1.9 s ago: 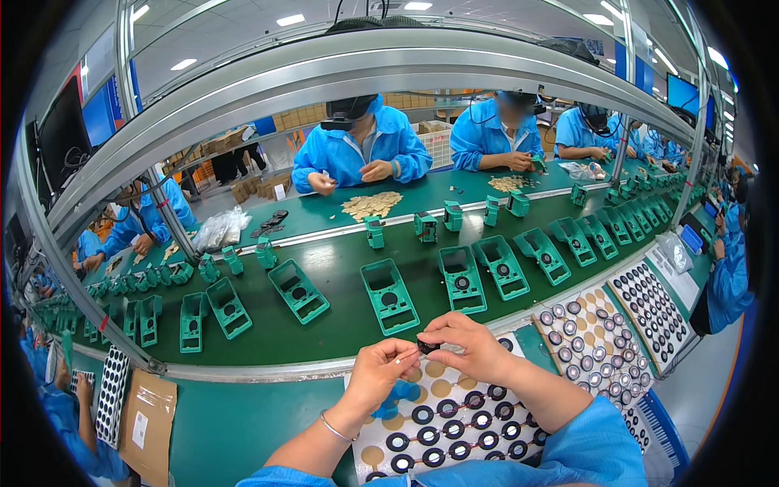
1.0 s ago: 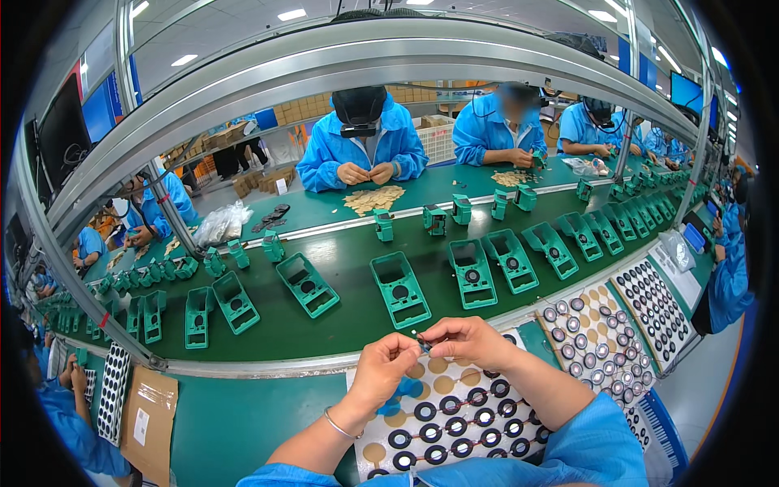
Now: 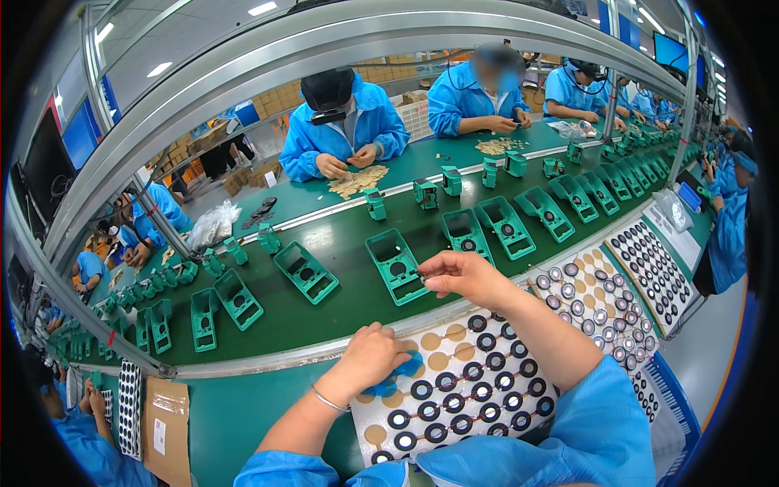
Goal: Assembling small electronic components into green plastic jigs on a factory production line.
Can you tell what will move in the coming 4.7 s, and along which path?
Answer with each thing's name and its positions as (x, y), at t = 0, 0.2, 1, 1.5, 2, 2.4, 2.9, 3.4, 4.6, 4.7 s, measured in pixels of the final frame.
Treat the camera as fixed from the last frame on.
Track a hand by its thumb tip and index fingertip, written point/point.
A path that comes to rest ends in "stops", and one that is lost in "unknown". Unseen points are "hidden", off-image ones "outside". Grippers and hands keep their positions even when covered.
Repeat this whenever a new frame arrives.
small round black speaker with wires: (425, 279) (415, 269) (399, 273) (402, 270) (403, 271) (403, 269) (406, 268) (415, 265) stops
green plastic housing: (306, 273) (306, 273) (306, 273) (306, 273) (306, 273) (306, 273) (306, 273) (319, 266) (331, 282) (331, 282)
left hand: (406, 358)/(397, 354) (404, 355)/(397, 350) (406, 322)/(405, 305) (404, 320)/(409, 305) (403, 321)/(411, 304) (402, 317)/(410, 302) (402, 314)/(411, 302) (358, 305)/(342, 282) (366, 349)/(385, 344) (358, 346)/(378, 340)
right hand: (428, 283)/(420, 270) (420, 277)/(413, 266) (406, 274)/(402, 267) (410, 278)/(404, 271) (414, 275)/(407, 271) (417, 279)/(408, 267) (429, 279)/(409, 263) (459, 328)/(454, 325) (382, 365)/(367, 343) (380, 368)/(362, 342)

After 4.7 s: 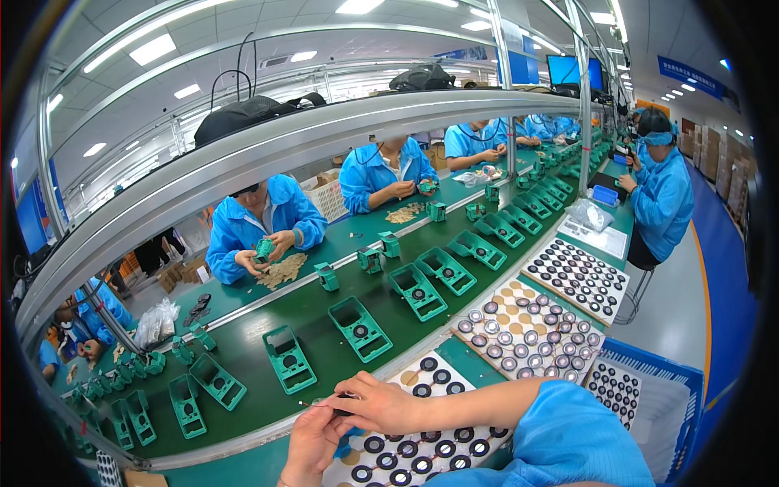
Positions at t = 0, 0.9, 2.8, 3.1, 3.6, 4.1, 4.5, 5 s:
small round black speaker with wires: (342, 408) (327, 410) (280, 363) (290, 360) stops
left hand: (328, 407)/(344, 398) (321, 415)/(328, 414) (311, 395)/(302, 382) (318, 396)/(312, 384) (320, 397)/(315, 383) (314, 394)/(314, 382) (364, 419)/(361, 410) (356, 409)/(354, 406)
right hand: (353, 421)/(331, 401) (346, 422)/(326, 408) (309, 360)/(305, 353) (311, 361)/(304, 357) (313, 358)/(307, 356) (314, 350)/(305, 341) (359, 392)/(355, 380) (381, 420)/(368, 402)

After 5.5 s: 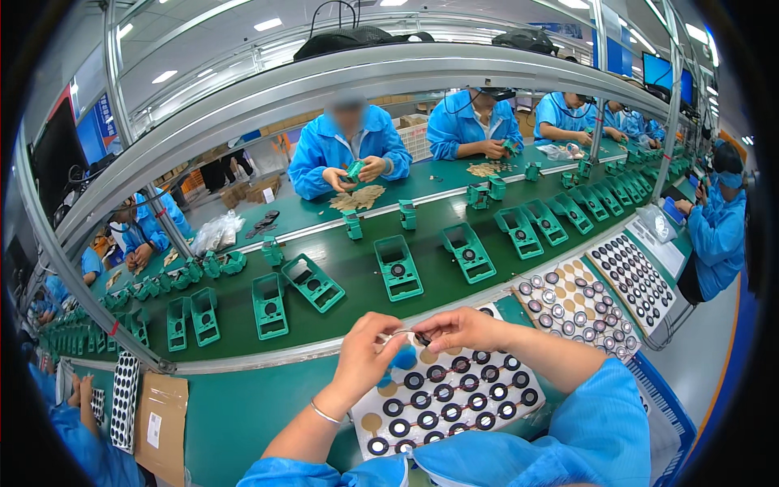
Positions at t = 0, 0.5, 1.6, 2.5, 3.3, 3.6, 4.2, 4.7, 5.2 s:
small round black speaker with wires: (421, 337) (397, 350) (388, 366) (384, 368) (376, 367) (388, 337) (380, 315) (366, 277) (341, 289)
green plastic housing: (313, 282) (313, 282) (313, 282) (313, 282) (313, 282) (313, 282) (313, 282) (333, 282) (338, 285)
left hand: (404, 340)/(400, 333) (385, 354)/(390, 352) (383, 365)/(384, 366) (380, 366)/(383, 371) (376, 368)/(379, 369) (365, 372)/(364, 373) (351, 357)/(342, 354) (345, 320)/(341, 306) (342, 325)/(342, 316)
right hand: (432, 350)/(413, 331) (410, 363)/(393, 338) (402, 372)/(384, 357) (403, 374)/(385, 360) (394, 377)/(375, 357) (403, 343)/(391, 329) (395, 320)/(386, 309) (372, 283)/(368, 274) (350, 295)/(344, 291)

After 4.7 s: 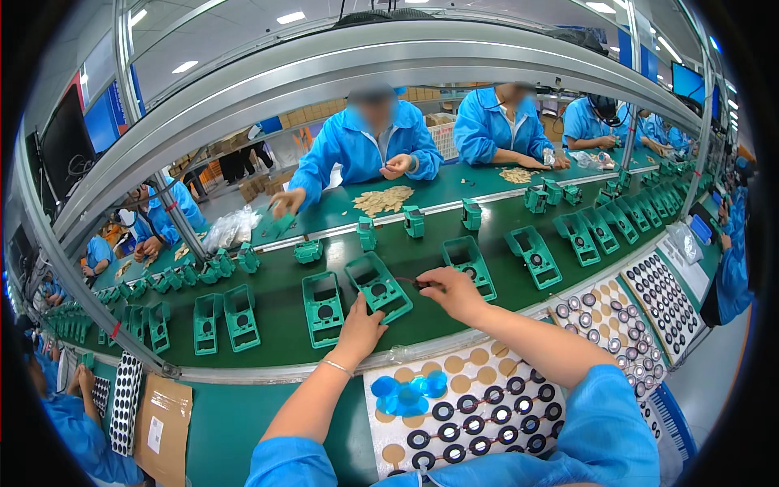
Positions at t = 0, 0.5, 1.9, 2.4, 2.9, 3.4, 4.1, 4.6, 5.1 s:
small round black speaker with wires: (422, 285) (385, 296) (397, 293) stops
small round black speaker with wires: hidden hidden hidden hidden hidden (385, 376) (379, 382) (380, 384) (370, 387)
green plastic housing: (377, 287) (384, 291) (396, 291) stops
left hand: (383, 330)/(379, 314) (380, 336)/(381, 326) (378, 312)/(388, 296) (375, 307)/(386, 293) (413, 381)/(421, 365) (370, 373)/(392, 370) (367, 381)/(372, 382) (367, 388)/(372, 389) (360, 390)/(363, 392)
right hand: (422, 291)/(418, 280) (391, 302)/(385, 297) (426, 278)/(423, 258) (495, 345)/(494, 339) (483, 351)/(482, 343) (393, 389)/(381, 373) (392, 388)/(378, 376) (382, 397)/(370, 378) (378, 395)/(366, 377)

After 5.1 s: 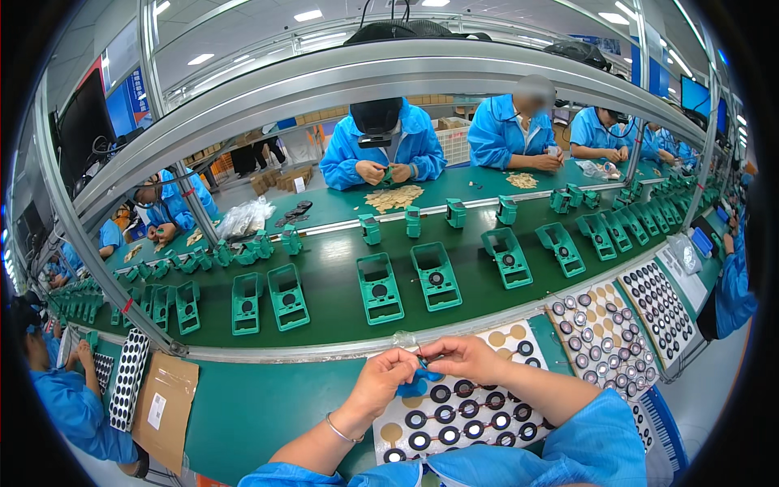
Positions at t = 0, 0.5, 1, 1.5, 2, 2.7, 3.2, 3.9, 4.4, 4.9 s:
small round black speaker with wires: (424, 360) (436, 331) (410, 298) (385, 291) (389, 291) (391, 290) (421, 287) stops
left hand: (415, 364)/(416, 366) (404, 375)/(394, 377) (393, 373)/(394, 368) (410, 373)/(410, 369) (415, 375)/(412, 370) (414, 375)/(411, 370) (399, 370)/(402, 366) (387, 381)/(392, 369) (379, 381)/(383, 373) (386, 390)/(392, 375)
right hand: (432, 367)/(420, 351) (441, 330)/(431, 318) (410, 306)/(407, 298) (387, 294)/(384, 287) (392, 295)/(388, 290) (400, 300)/(393, 286) (408, 385)/(396, 371) (414, 373)/(415, 359) (453, 362)/(448, 359) (453, 364)/(450, 360)

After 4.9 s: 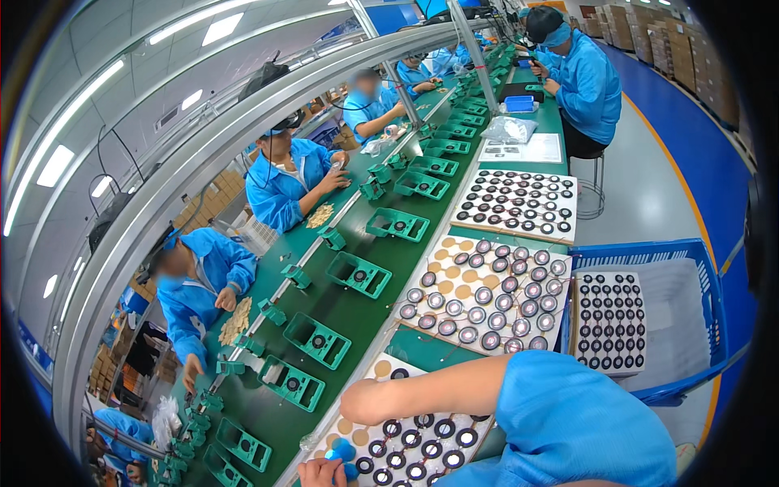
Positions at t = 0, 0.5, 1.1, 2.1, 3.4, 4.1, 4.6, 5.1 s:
small round black speaker with wires: hidden hidden hidden hidden (311, 446) (317, 456) (309, 438) (300, 431)
left hand: (343, 472)/(335, 459) (339, 468)/(336, 463) (334, 467)/(331, 461) (331, 465)/(328, 460) (301, 460)/(301, 448) (312, 463)/(318, 461) (321, 471)/(326, 471) (320, 480)/(321, 479)
right hand: (372, 415)/(367, 413) (374, 379)/(371, 380) (389, 391)/(384, 388) (379, 394)/(375, 389) (321, 463)/(303, 451) (333, 462)/(306, 456) (318, 446)/(297, 435) (305, 434)/(292, 426)

